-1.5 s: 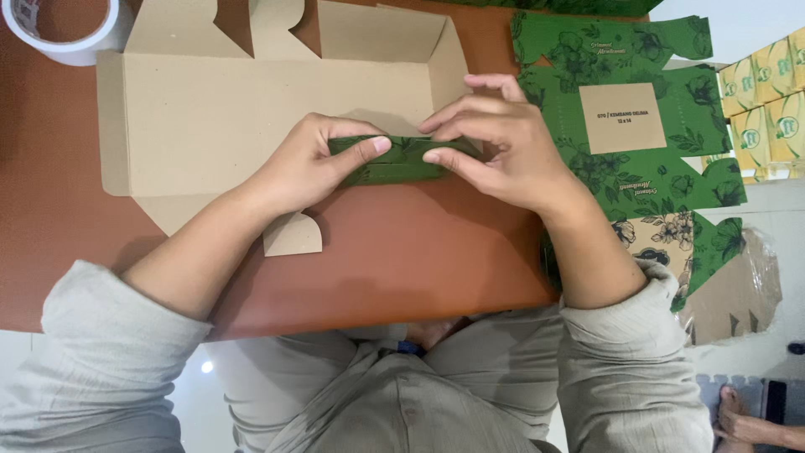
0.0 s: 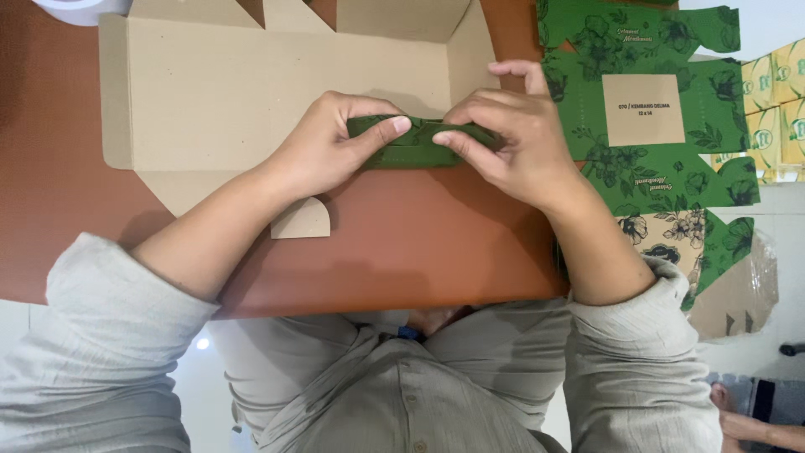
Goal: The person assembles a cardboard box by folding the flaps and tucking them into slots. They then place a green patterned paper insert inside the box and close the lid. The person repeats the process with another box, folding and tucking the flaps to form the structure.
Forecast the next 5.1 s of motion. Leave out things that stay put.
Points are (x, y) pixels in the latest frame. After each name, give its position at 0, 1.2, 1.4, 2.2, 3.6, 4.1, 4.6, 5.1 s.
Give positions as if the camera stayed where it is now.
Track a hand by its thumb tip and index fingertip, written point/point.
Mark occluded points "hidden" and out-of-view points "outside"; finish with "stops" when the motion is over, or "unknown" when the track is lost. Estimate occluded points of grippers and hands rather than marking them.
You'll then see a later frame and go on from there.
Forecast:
green floral cardboard box: (340, 91) (322, 91) (321, 92) (317, 91) (305, 153) (316, 191) (330, 162) (283, 157)
left hand: (408, 119)/(415, 139) (405, 149)/(417, 164) (403, 149)/(415, 164) (391, 142)/(401, 157) (285, 241)/(322, 229) (209, 256)/(263, 259) (316, 293)/(340, 279) (337, 309)/(309, 241)
right hand: (433, 138)/(451, 134) (427, 166)/(439, 159) (422, 167)/(432, 158) (420, 164)/(429, 161) (446, 108)/(428, 64) (417, 108)/(420, 62) (441, 134)/(434, 84) (395, 215)/(373, 212)

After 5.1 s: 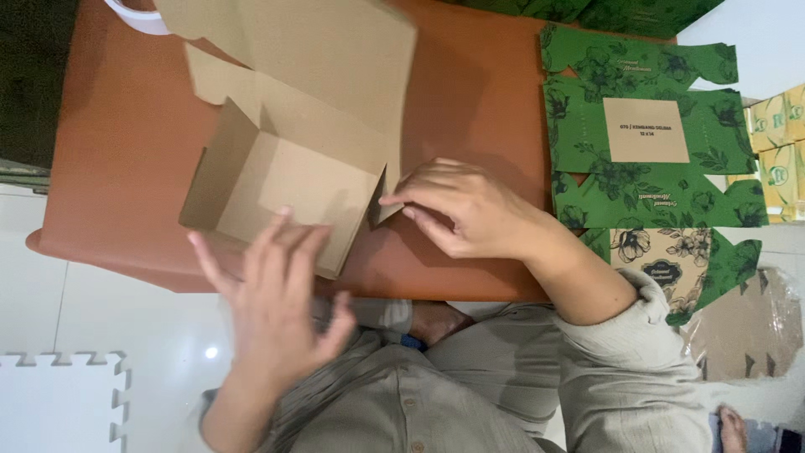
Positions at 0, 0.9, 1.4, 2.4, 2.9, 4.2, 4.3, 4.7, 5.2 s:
green floral cardboard box: (308, 151) (341, 147) (343, 145) (344, 143) (342, 144) (349, 143) stops
left hand: (345, 294)/(324, 231) (342, 236)/(349, 232) (339, 240)/(352, 239) (364, 233)/(370, 229) (359, 233)/(373, 226) (360, 227)/(366, 248) (361, 227)/(370, 242) (359, 226)/(366, 245) (359, 222)/(366, 235)
right hand: (404, 210)/(384, 206) (405, 186)/(395, 193) (405, 186)/(402, 192) (405, 200)/(404, 199) (405, 201)/(404, 206) (411, 196)/(402, 208) (414, 196)/(401, 207) (421, 198)/(404, 208) (417, 209)/(406, 213)

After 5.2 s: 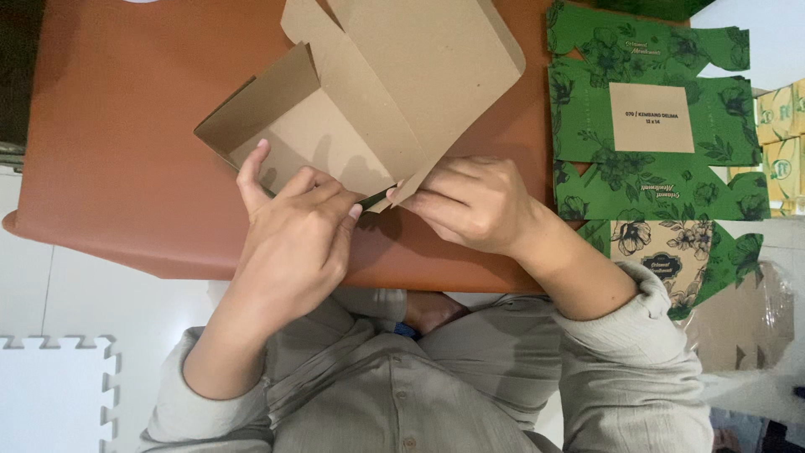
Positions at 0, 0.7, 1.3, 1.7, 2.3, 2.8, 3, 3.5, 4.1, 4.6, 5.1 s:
green floral cardboard box: (340, 120) (342, 122) (343, 121) (344, 121) (341, 121) (328, 123) (323, 124) (313, 124) (315, 120) stops
left hand: (349, 207)/(357, 222) (350, 211)/(354, 231) (359, 206)/(361, 227) (357, 213)/(369, 225) (359, 207)/(357, 232) (356, 216)/(359, 233) (348, 231)/(361, 223) (346, 214)/(347, 206) (229, 154)/(219, 124) (205, 110)/outside (174, 96)/(173, 79)
right hand: (410, 194)/(398, 198) (403, 184)/(396, 193) (401, 195)/(406, 211) (408, 193)/(402, 205) (412, 199)/(416, 211) (391, 215)/(386, 219) (383, 216)/(385, 216) (511, 82)/(487, 91) (371, 230)/(382, 200) (368, 239)/(393, 223) (369, 240)/(387, 221)

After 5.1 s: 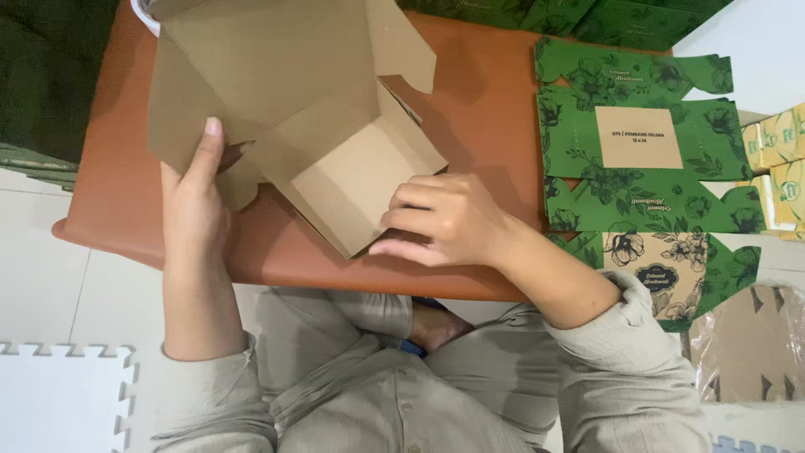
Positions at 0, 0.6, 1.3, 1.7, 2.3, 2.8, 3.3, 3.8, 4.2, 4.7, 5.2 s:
green floral cardboard box: (330, 141) (357, 138) (363, 148) (370, 152) (339, 153) (352, 148) (336, 148) (332, 153) stops
left hand: (210, 121)/(209, 108) (261, 78)/(245, 73) (321, 115)/(281, 94) (312, 146)/(236, 107) (281, 217)/(294, 202) (282, 236)/(306, 224) (318, 218)/(308, 218) (325, 219)/(323, 217) (326, 222)/(319, 223) (316, 213)/(331, 222) (320, 216)/(332, 226)
right hand: (371, 244)/(388, 228) (422, 93)/(434, 87) (423, 85)/(417, 94) (421, 98)/(421, 104) (369, 255)/(396, 224) (368, 238)/(381, 245) (365, 235)/(380, 246) (364, 236)/(372, 244) (363, 237)/(369, 242) (364, 238)/(362, 244) (364, 240)/(358, 245)

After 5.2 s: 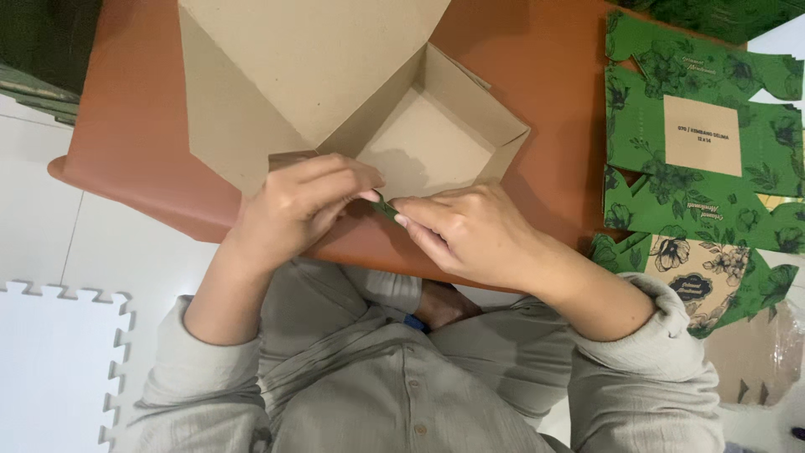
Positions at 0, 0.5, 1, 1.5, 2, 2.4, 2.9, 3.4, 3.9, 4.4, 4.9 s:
green floral cardboard box: (387, 111) (383, 108) (379, 110) (381, 109) (389, 113) (391, 107) (385, 108) (440, 103) (454, 118) (492, 73) (514, 53)
left hand: (367, 186)/(377, 197) (359, 191)/(350, 200) (359, 186)/(364, 190) (359, 187)/(358, 185) (359, 192)/(355, 191) (371, 202)/(375, 197) (353, 189)/(373, 146) (324, 172)/(318, 172) (331, 40)/outside outside (457, 64)/outside
right hand: (409, 217)/(400, 221) (409, 219)/(391, 215) (408, 217)/(389, 214) (405, 218)/(387, 213) (401, 222)/(390, 221) (404, 212)/(396, 210) (407, 216)/(398, 190) (545, 164)/(553, 127) (579, 1)/(575, 11) (574, 62)/(598, 31) (570, 84)/(616, 9)

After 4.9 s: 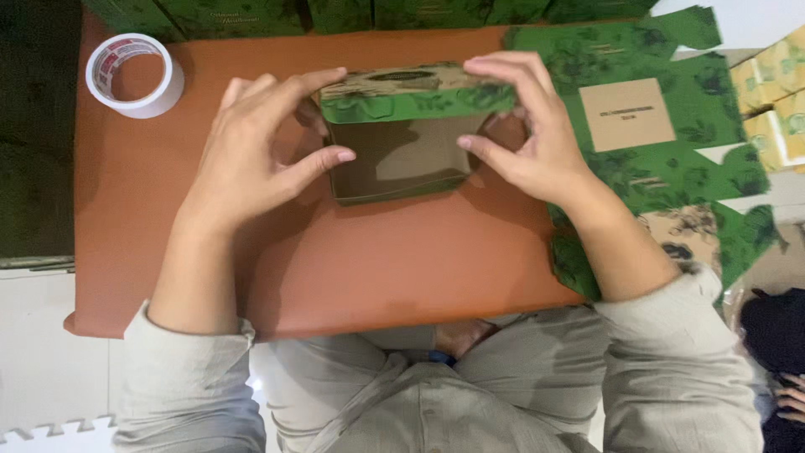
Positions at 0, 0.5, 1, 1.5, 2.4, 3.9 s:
left hand: (355, 154)/(342, 74) (298, 167)/(343, 112) (353, 188)/(352, 111) (342, 188)/(363, 154) (342, 189)/(349, 173) (337, 189)/(334, 191)
right hand: (460, 135)/(469, 69) (472, 190)/(451, 125) (460, 157)/(456, 131) (455, 166)/(446, 149) (456, 175)/(442, 149) (448, 169)/(441, 152)

